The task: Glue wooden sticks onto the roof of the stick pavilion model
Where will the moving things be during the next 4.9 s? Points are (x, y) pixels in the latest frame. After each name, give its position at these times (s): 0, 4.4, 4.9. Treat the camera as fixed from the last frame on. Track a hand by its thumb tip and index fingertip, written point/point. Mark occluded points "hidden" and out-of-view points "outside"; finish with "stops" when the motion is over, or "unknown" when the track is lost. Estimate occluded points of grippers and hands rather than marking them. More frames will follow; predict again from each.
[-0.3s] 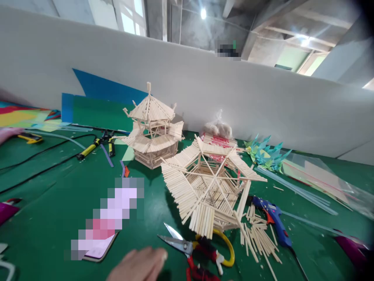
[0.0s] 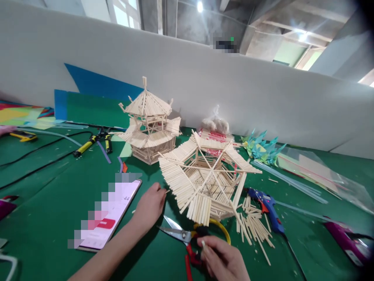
blue hot glue gun: (266, 205) (242, 207) (240, 201)
short wooden stick: (204, 247) (176, 229) (173, 225)
left hand: (171, 194)/(171, 191) (177, 226)/(177, 235) (175, 221)/(177, 226)
right hand: (204, 246)/(197, 246) (251, 227)/(236, 207) (252, 230)/(242, 205)

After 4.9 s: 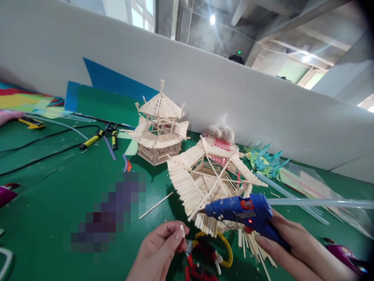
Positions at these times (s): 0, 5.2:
blue hot glue gun: (248, 213) (308, 214)
short wooden stick: (182, 231) (178, 220)
left hand: (184, 228)/(185, 233) (178, 219)/(176, 220)
right hand: (262, 245)/(251, 218) (316, 232)/(310, 223)

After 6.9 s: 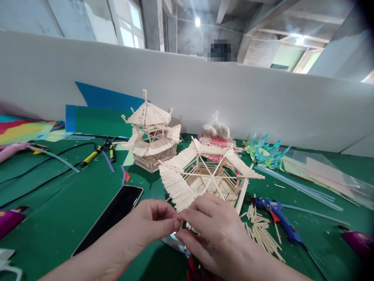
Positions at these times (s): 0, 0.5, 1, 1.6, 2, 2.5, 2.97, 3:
left hand: (183, 219)/(178, 225) (185, 217)/(180, 224) (190, 215)/(184, 219) (185, 218)/(183, 219) (186, 218)/(184, 219) (183, 220)/(182, 220) stops
right hand: (181, 233)/(176, 224) (210, 230)/(198, 215) (193, 229)/(192, 219) (191, 230)/(192, 219) (194, 237)/(195, 223) (195, 237)/(197, 222) stops

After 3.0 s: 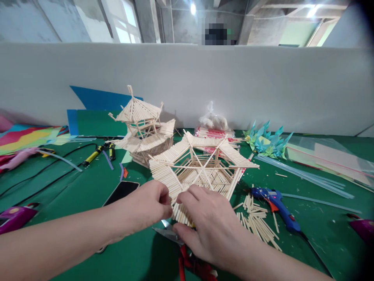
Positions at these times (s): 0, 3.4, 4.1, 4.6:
right hand: (176, 228)/(182, 213) (173, 227)/(167, 215) (182, 222)/(171, 209) (180, 220)/(169, 208)

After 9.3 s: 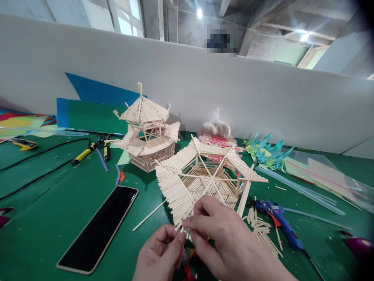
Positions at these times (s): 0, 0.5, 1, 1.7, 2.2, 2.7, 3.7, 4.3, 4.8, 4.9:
short wooden stick: (182, 226) (184, 225) (187, 223) stops
left hand: (187, 231)/(182, 240) (186, 235)/(181, 243) (186, 222)/(183, 234) (188, 219)/(182, 238) (180, 223)/(181, 239) (152, 263)/(152, 270) (174, 276)/(182, 279) (176, 263)/(189, 250) (156, 205)/(157, 211) (154, 205)/(155, 213)
right hand: (198, 235)/(185, 239) (206, 226)/(186, 215) (215, 222)/(199, 212) (215, 224)/(199, 212) (237, 230)/(225, 214) unknown

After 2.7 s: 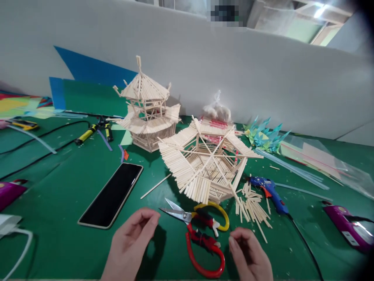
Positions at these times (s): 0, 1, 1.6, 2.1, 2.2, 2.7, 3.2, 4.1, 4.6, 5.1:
long wooden stick: (155, 187) (155, 187) (155, 187) (153, 182) (153, 182) (153, 206) (152, 205) (156, 212) (161, 183) (162, 182)
left hand: (159, 216)/(159, 221) (177, 229)/(184, 232) (178, 220)/(189, 211) (159, 177)/(160, 183) (157, 178)/(159, 184) (150, 197)/(150, 199) (146, 204)/(148, 209) (158, 202)/(159, 207) (160, 185)/(159, 192) (162, 181)/(160, 187)

